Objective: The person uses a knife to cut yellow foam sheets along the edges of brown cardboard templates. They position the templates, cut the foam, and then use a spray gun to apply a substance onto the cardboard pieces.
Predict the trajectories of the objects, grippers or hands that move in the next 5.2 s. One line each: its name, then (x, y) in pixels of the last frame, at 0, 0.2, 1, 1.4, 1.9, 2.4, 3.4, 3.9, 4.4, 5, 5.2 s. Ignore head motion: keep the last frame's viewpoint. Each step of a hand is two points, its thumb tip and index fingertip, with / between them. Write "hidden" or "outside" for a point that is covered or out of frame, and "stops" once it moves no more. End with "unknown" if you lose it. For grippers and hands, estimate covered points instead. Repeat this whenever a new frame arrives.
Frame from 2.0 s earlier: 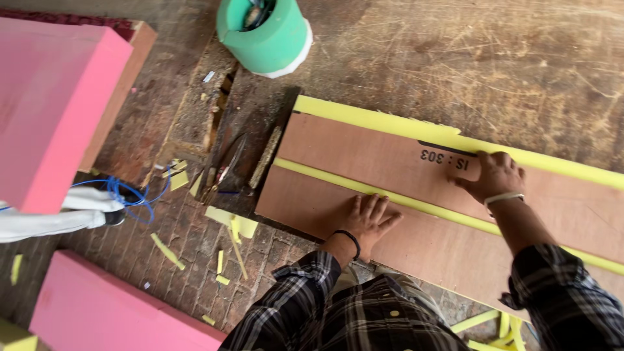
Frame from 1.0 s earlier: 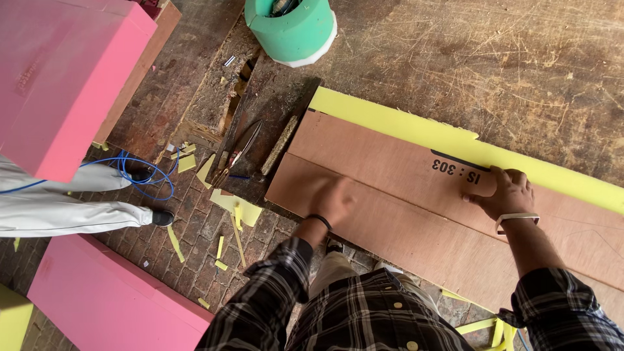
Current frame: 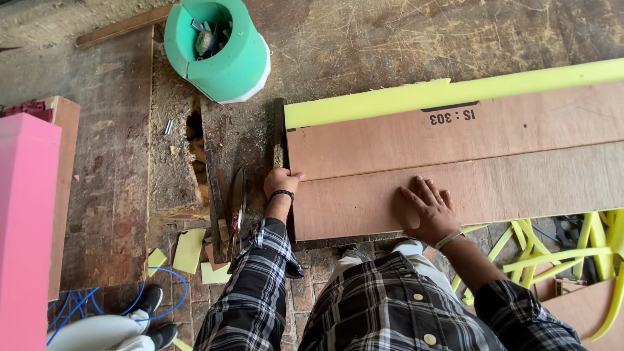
plain brown template board: (531, 185) (529, 186) (485, 197) stops
long knife with wrapped handle: (279, 147) (279, 147) (281, 146) (250, 154) (252, 153) (252, 147) stops
blue pen: (252, 230) (252, 230) (252, 230) (252, 230) (252, 230) (252, 230) (252, 230) (271, 206) (265, 169) (245, 115) (215, 69)
left hand: (303, 175)/(294, 178) (303, 176)/(293, 177) (286, 184)/(272, 172) (266, 187)/(257, 181) (286, 193)/(279, 184) (249, 206)/(241, 197) (254, 239)/(248, 237) (273, 213)/(270, 212) (270, 176)/(268, 172) (252, 120)/(249, 107) (224, 70)/(222, 59)
right hand: (405, 237)/(402, 188) (407, 237)/(404, 188) (407, 237)/(405, 187) (408, 237)/(406, 187) (409, 235)/(407, 187) (409, 235)/(408, 186) (410, 232)/(410, 184) (409, 231)/(409, 183) (412, 232)/(413, 184) (342, 235)/(326, 186) (337, 228)/(317, 178)

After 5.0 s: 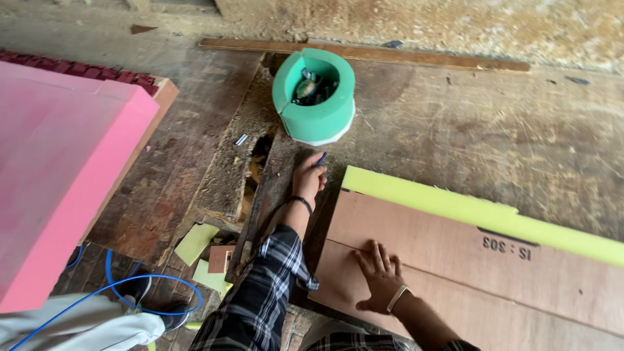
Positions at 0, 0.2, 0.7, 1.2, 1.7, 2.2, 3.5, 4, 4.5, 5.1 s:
brown template board stamped IS:303: (575, 289) (575, 289) (575, 289) (575, 289) (575, 289) (575, 289) (575, 289) (575, 289) (596, 271) (599, 271)
plain brown template board: (527, 331) (527, 331) (527, 331) (527, 331) outside outside outside (615, 338) stops
blue pen: (321, 161) (313, 114) (312, 86) (312, 86) hidden hidden hidden hidden hidden hidden
left hand: (323, 166)/(325, 153) (318, 117)/(320, 106) (317, 114)/(313, 103) (341, 235)/(332, 216) (340, 248)/(323, 230) (331, 252)/(309, 235) (341, 262)/(328, 249) (414, 233)/(410, 210) (501, 255)/(515, 212) (493, 255)/(516, 225)
right hand: (363, 307)/(364, 251) (361, 298)/(359, 240) (361, 287)/(365, 241) (367, 286)/(369, 237) outside outside (482, 348)/(493, 307) (466, 338)/(485, 288) (472, 339)/(477, 286) (465, 333)/(475, 285)

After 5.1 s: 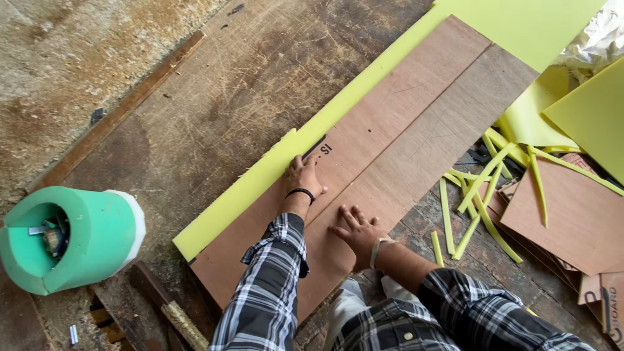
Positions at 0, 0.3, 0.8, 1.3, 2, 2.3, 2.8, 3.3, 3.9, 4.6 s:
brown template board stamped IS:303: (366, 134) (377, 118) stops
plain brown template board: (402, 166) (402, 166) (402, 165) (412, 159) (412, 159) (412, 159) (412, 159) (412, 159) (416, 156) (369, 110)
blue pen: hidden hidden hidden hidden hidden hidden (163, 213) (389, 142) (518, 130) (484, 80)
left hand: (324, 189)/(312, 155) (338, 184)/(324, 159) (443, 150)/(409, 117) (414, 149)/(391, 131) (204, 238)/(185, 244) (92, 236)/(76, 243) (153, 215)/(158, 213) (381, 186)/(364, 167) (418, 179)/(419, 158) (368, 123)/(338, 90)
right hand: (359, 266)/(333, 227) (387, 180)/(388, 163) (498, 97)/(520, 65) (467, 111)/(464, 98) (334, 220)/(321, 212) (290, 247)/(280, 240) (278, 221)/(272, 211) (404, 136)/(396, 138) (539, 127)/(528, 122) (507, 74)/(491, 74)

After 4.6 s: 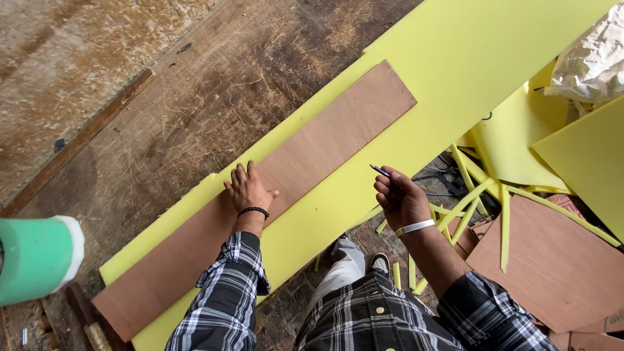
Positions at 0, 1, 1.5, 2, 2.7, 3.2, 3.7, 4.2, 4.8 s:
brown template board stamped IS:303: (277, 197) (277, 197) (277, 197) (277, 197) (277, 197) (275, 182) (260, 144) (258, 134) (259, 137)
plain brown template board: (273, 185) (303, 167) (303, 167) (286, 178) (307, 247) (311, 233) stops
blue pen: (383, 173) (400, 109) (423, 116) (393, 118) (380, 158) (391, 153) (387, 130) (376, 71) (376, 73)
left hand: (279, 194)/(250, 161) (350, 145)/(333, 118) (353, 144)/(337, 116) (324, 180)/(293, 135) (351, 237)/(349, 211) (332, 177)/(312, 142) (301, 125)/(294, 112) (298, 104)/(283, 94) (301, 104)/(283, 100)
right hand: (397, 175)/(387, 170) (399, 104)/(395, 108) (421, 108)/(416, 111) (398, 115)/(391, 115) (387, 157)/(381, 152) (399, 153)/(392, 149) (395, 128)/(387, 125) (380, 73)/(376, 71) (377, 75)/(372, 74)

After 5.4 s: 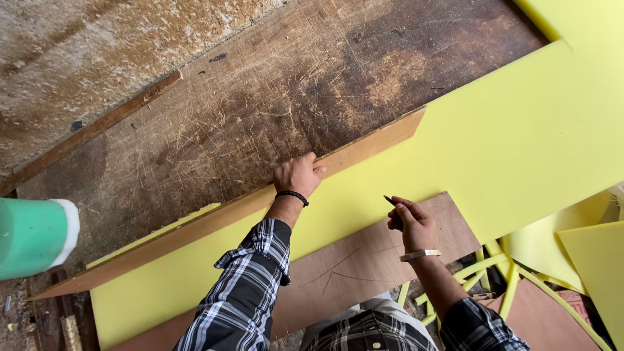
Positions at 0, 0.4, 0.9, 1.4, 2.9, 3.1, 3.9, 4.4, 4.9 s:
brown template board stamped IS:303: (273, 195) (276, 230) (269, 226) stops
blue pen: (393, 203) (395, 233) (383, 241) (379, 240) (217, 305) (176, 331) hidden hidden hidden
left hand: (326, 170)/(311, 168) (347, 224)/(341, 203) (342, 228)/(343, 205) (330, 242)/(332, 227) (205, 340)/(204, 320) (161, 334)/(164, 328) (39, 271)/(36, 265) outside/(98, 346) outside
right hand: (401, 204)/(394, 198) (404, 233)/(396, 229) (389, 236)/(394, 205) (385, 232)/(394, 200) (224, 315)/(223, 305) (181, 332)/(179, 326) (161, 348)/(159, 291) (171, 340)/(162, 287) outside

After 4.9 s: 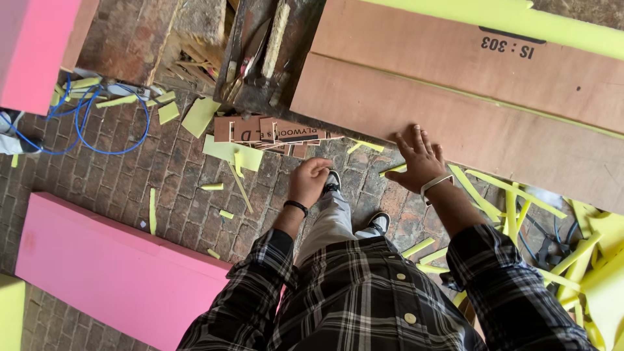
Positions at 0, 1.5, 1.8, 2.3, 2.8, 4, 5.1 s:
plain brown template board: (556, 157) (551, 147) (549, 139) (534, 148) (531, 141) (562, 145) (503, 144)
left hand: (327, 169)/(330, 163) (328, 120)/(328, 87) (387, 143)/(399, 109) (398, 132)/(419, 109) (394, 135)/(412, 107) (315, 112)/(329, 85) (427, 144)/(440, 117)
right hand: (387, 177)/(398, 134) (479, 176)/(496, 171) (542, 164)/(556, 162) (563, 184)/(560, 172) (558, 181)/(560, 177) (560, 172)/(557, 176) (587, 188)/(576, 192)

